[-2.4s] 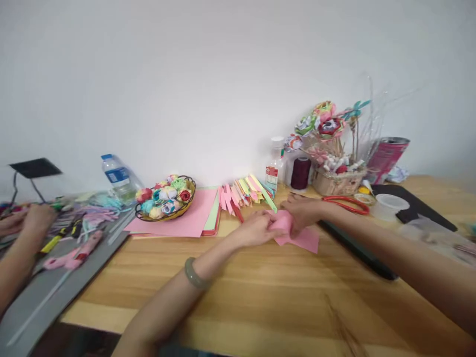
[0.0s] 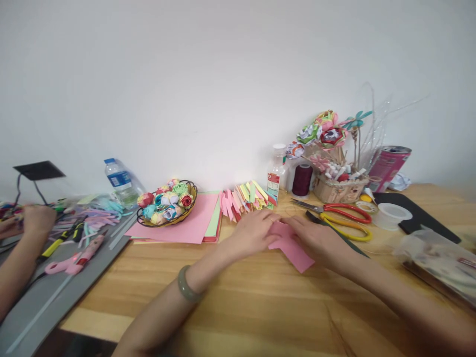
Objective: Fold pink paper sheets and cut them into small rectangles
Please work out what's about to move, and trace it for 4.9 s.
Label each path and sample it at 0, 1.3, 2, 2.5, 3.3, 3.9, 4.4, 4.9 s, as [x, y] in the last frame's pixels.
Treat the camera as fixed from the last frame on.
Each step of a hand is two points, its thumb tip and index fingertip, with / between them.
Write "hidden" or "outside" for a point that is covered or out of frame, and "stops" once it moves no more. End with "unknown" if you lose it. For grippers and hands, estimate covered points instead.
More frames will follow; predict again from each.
stack of small pink paper rectangles: [292, 248] [281, 233] [270, 216] [272, 224] stops
left hand: [279, 233]/[282, 219] [264, 228]/[271, 222] [251, 219]/[255, 212] [251, 227]/[264, 214] [256, 222]/[266, 213] [256, 229]/[267, 209] [255, 228]/[263, 205] [258, 233]/[267, 208]

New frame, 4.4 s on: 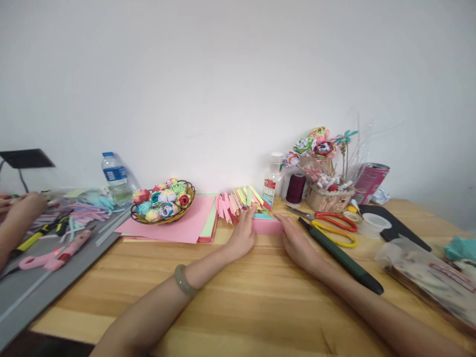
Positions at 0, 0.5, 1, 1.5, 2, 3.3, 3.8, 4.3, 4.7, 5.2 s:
left hand: [251, 231]/[259, 208] [253, 235]/[263, 212] [250, 235]/[265, 215] [202, 239]/[212, 218] [184, 224]/[189, 228] [192, 223]/[196, 224] [189, 228]/[188, 213] [185, 224]/[184, 220] [185, 228]/[185, 225] [187, 230]/[188, 218]
right hand: [283, 232]/[271, 214] [279, 234]/[268, 216] [282, 231]/[269, 220] [284, 225]/[281, 211] [277, 234]/[268, 223] [196, 227]/[201, 222] [197, 218]/[197, 211] [216, 222]/[214, 199] [220, 241]/[217, 233] [223, 234]/[219, 228]

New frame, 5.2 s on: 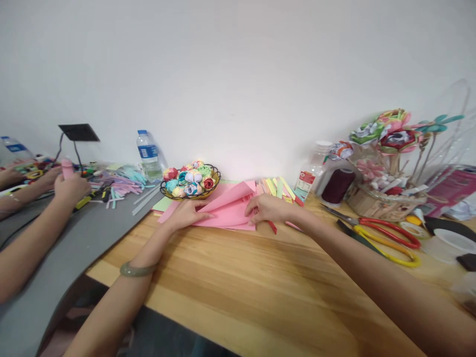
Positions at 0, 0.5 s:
right hand: [251, 225]/[246, 218] [251, 214]/[250, 216]

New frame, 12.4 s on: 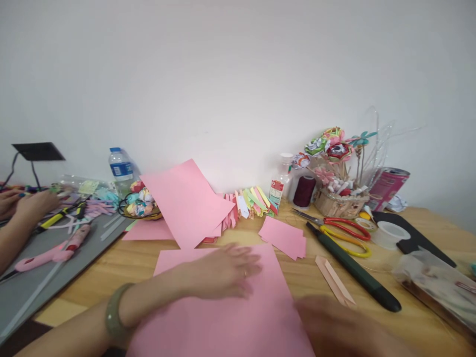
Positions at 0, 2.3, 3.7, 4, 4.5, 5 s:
large pink paper sheet: [219, 307] [242, 302] [257, 299] [249, 304] [246, 313] [246, 312]
left hand: [251, 298]/[264, 268] outside/[253, 349] [236, 354]/[245, 332] [266, 280]/[269, 260] [262, 276]/[260, 262] [259, 264]/[260, 260]

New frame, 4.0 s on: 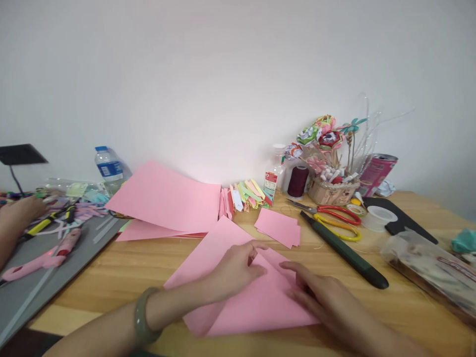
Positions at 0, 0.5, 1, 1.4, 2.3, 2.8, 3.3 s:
large pink paper sheet: [249, 293] [248, 300] [247, 296] [244, 293] [242, 286] [242, 282] [245, 282]
left hand: [263, 270]/[266, 250] [259, 266]/[257, 252] [256, 255]/[257, 250] [250, 254]/[253, 254] [246, 247]/[248, 250] [240, 243]/[241, 240] [245, 250]/[254, 253]
right hand: [290, 287]/[279, 269] [307, 280]/[295, 268] [315, 315]/[296, 281] [309, 314]/[287, 291] [317, 305]/[287, 278] [304, 284]/[288, 273] [315, 277]/[297, 265]

